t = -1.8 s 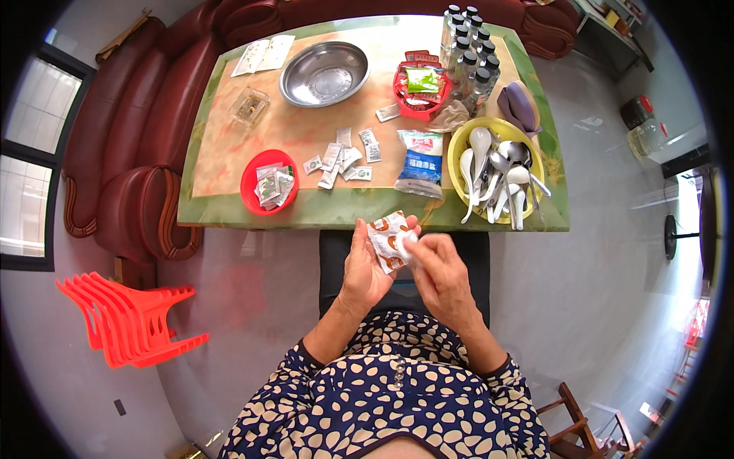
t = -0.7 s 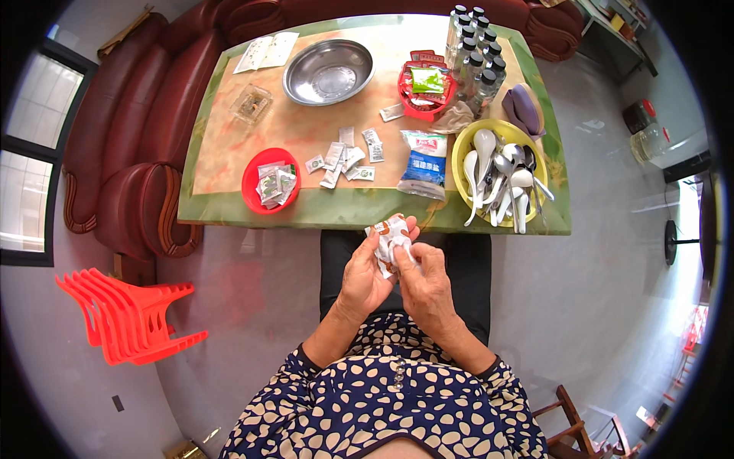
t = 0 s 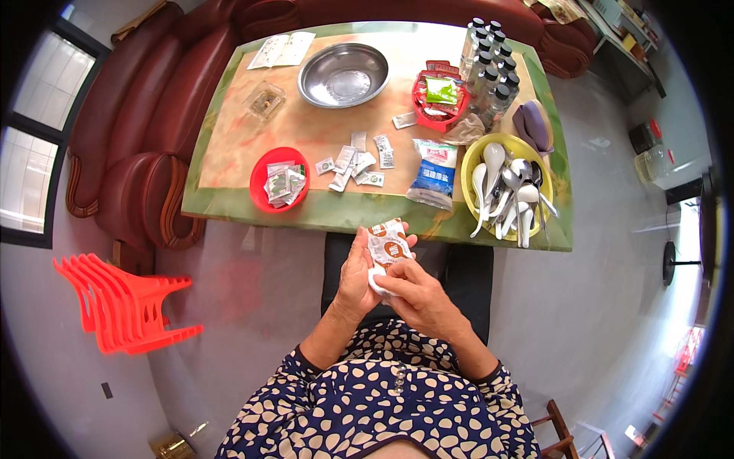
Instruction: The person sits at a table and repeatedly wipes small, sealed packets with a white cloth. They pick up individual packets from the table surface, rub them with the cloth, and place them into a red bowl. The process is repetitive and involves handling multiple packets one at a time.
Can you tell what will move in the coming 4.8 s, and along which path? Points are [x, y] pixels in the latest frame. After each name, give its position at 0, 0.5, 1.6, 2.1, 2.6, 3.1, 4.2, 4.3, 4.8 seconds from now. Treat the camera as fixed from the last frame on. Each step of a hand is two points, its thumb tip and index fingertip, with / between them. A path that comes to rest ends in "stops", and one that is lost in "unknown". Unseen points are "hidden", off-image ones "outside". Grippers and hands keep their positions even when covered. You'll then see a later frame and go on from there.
white cloth: [378, 280] [394, 252] [388, 283] [388, 276] [398, 273] [427, 219] [429, 234] [444, 222] [436, 227]
white packet with brown print: [389, 244] [383, 242] [283, 189] [284, 185] stops
small white sealed packet: [344, 158] [344, 158] [344, 158] [344, 158] [351, 154] [391, 189] [420, 217] [427, 225] [421, 229]
left hand: [361, 228]/[399, 222] [379, 238]/[395, 229] [294, 193]/[288, 190] [309, 178]/[299, 165] [349, 170]/[345, 159] [389, 197]/[393, 188] [413, 233]/[420, 209] [415, 238]/[422, 214] [413, 240]/[419, 217]
right hand: [395, 291]/[383, 271] [404, 276]/[392, 253] [397, 297]/[388, 282] [394, 291]/[388, 276] [403, 288]/[399, 275] [430, 239]/[428, 219] [437, 256]/[436, 229] [444, 249]/[445, 222] [438, 256]/[437, 230]

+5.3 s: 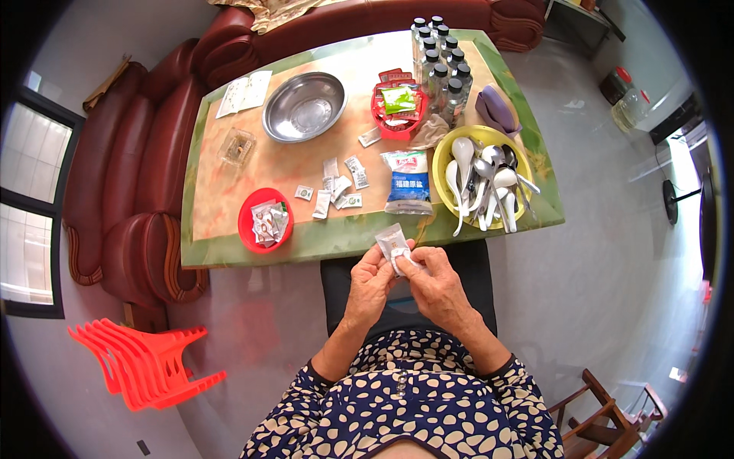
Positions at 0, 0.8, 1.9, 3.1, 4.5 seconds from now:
white cloth: [400, 258] [409, 238] [406, 276] [393, 248] [375, 278]
small white sealed packet: [393, 246] [399, 257] [388, 257] [385, 270] [377, 261]
left hand: [395, 259]/[400, 238] [402, 269]/[405, 245] [388, 268]/[393, 243] [368, 251]/[402, 242] [347, 243]/[394, 233]
right hand: [410, 278]/[402, 259] [413, 267]/[407, 239] [421, 294]/[402, 275] [397, 278]/[388, 252] [390, 301]/[372, 283]

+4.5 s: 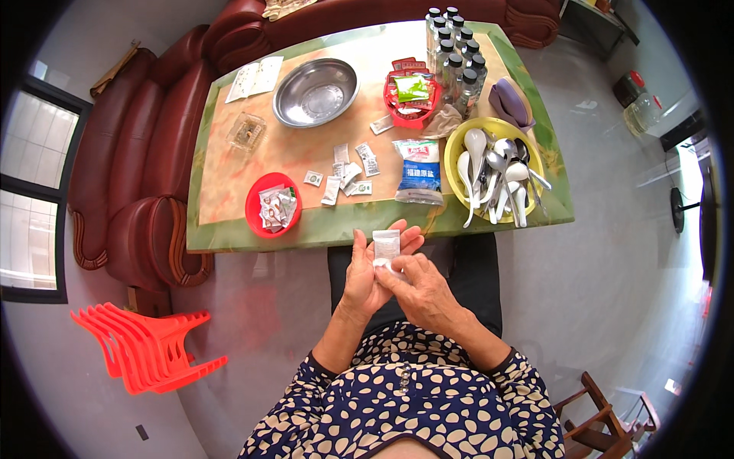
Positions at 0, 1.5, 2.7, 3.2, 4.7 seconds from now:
white cloth: [383, 266] [389, 290] [406, 264] [393, 244] [389, 281]
small white sealed packet: [387, 249] [389, 256] [393, 258] [391, 267] [274, 200]
left hand: [356, 230]/[404, 221] [376, 239]/[396, 235] [381, 244]/[399, 232] [374, 245]/[401, 235] [312, 197]/[304, 186]
right hand: [397, 291]/[381, 272] [406, 298]/[391, 282] [412, 288]/[401, 268] [399, 271]/[387, 246] [401, 293]/[391, 283]

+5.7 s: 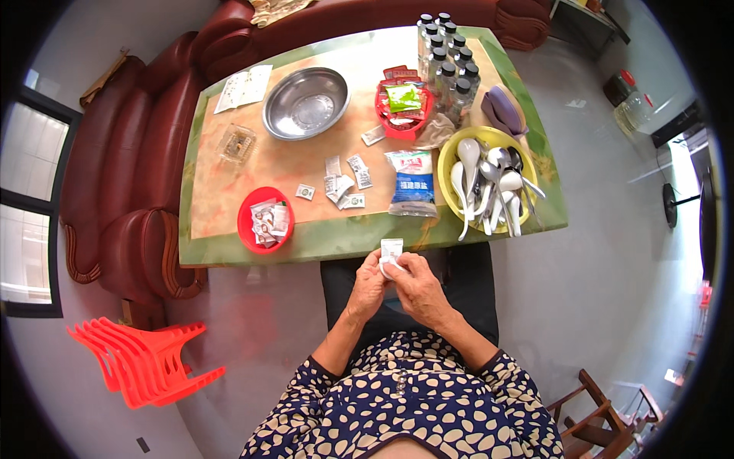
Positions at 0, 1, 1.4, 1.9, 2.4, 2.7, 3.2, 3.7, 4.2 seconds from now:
white cloth: [389, 265] [403, 263] [405, 256] [404, 260] [401, 299] [401, 259] [407, 260] [402, 277] [401, 283]
small white sealed packet: [391, 252] [397, 264] [399, 274] [392, 270] [385, 272] [394, 275] [393, 270] [384, 264] [387, 268]
left hand: [391, 264]/[391, 248] [390, 285]/[398, 250] [375, 267]/[398, 255] [383, 266]/[390, 253] [378, 267]/[384, 258] [388, 273]/[395, 257] [385, 267]/[393, 250] [373, 261]/[381, 244] [376, 264]/[384, 247]
right hand: [401, 281]/[390, 264] [405, 286]/[392, 266] [408, 283]/[398, 260] [412, 282]/[402, 258] [411, 306]/[395, 292] [404, 284]/[394, 261] [407, 285]/[398, 259] [406, 300]/[397, 279] [410, 303]/[397, 281]

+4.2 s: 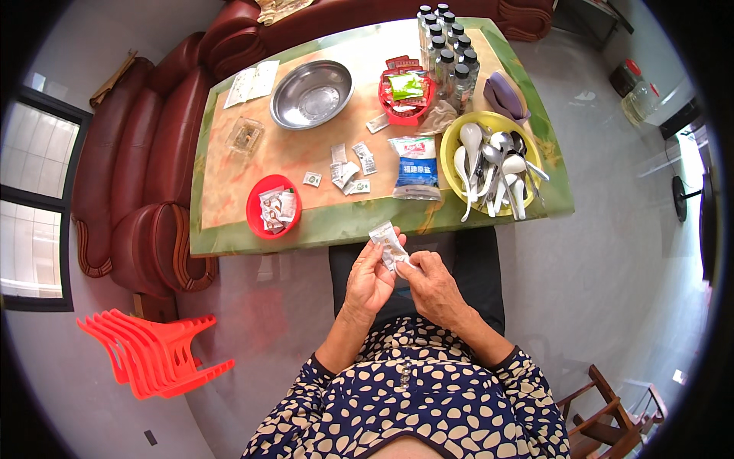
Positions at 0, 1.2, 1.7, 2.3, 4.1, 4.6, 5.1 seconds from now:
white cloth: [404, 263] [400, 247] [391, 275] [384, 258] [400, 257] [397, 259] [392, 278]
left hand: [379, 244]/[388, 228] [377, 247]/[399, 238] [374, 244]/[387, 228] [364, 240]/[400, 229] [370, 243]/[388, 228] [377, 244]/[394, 230] [374, 247]/[391, 235]
right hand: [413, 284]/[400, 261] [396, 270]/[392, 242] [400, 293]/[387, 271] [398, 281]/[384, 260] [409, 278]/[398, 255] [400, 272]/[390, 256] [406, 289]/[394, 279]

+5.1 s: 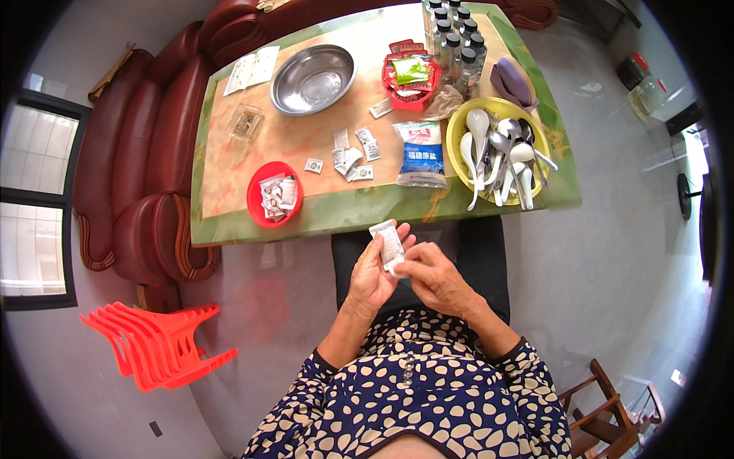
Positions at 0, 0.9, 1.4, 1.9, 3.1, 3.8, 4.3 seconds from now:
white cloth: [396, 269] [400, 231] [397, 235] [390, 244] [393, 262] [395, 259] [402, 256]
small white sealed packet: [389, 244] [392, 251] [385, 242] [387, 249] [259, 204] [267, 197] [267, 197]
left hand: [377, 235]/[395, 223] [378, 239]/[398, 227] [370, 234]/[390, 218] [370, 238]/[397, 227] [256, 208]/[249, 208] [332, 174]/[323, 164] [354, 169]/[350, 163]
right hand: [410, 280]/[397, 270] [401, 256]/[394, 230] [403, 259]/[394, 233] [401, 266]/[388, 244] [406, 277]/[394, 265] [408, 272]/[395, 260] [413, 272]/[404, 260]

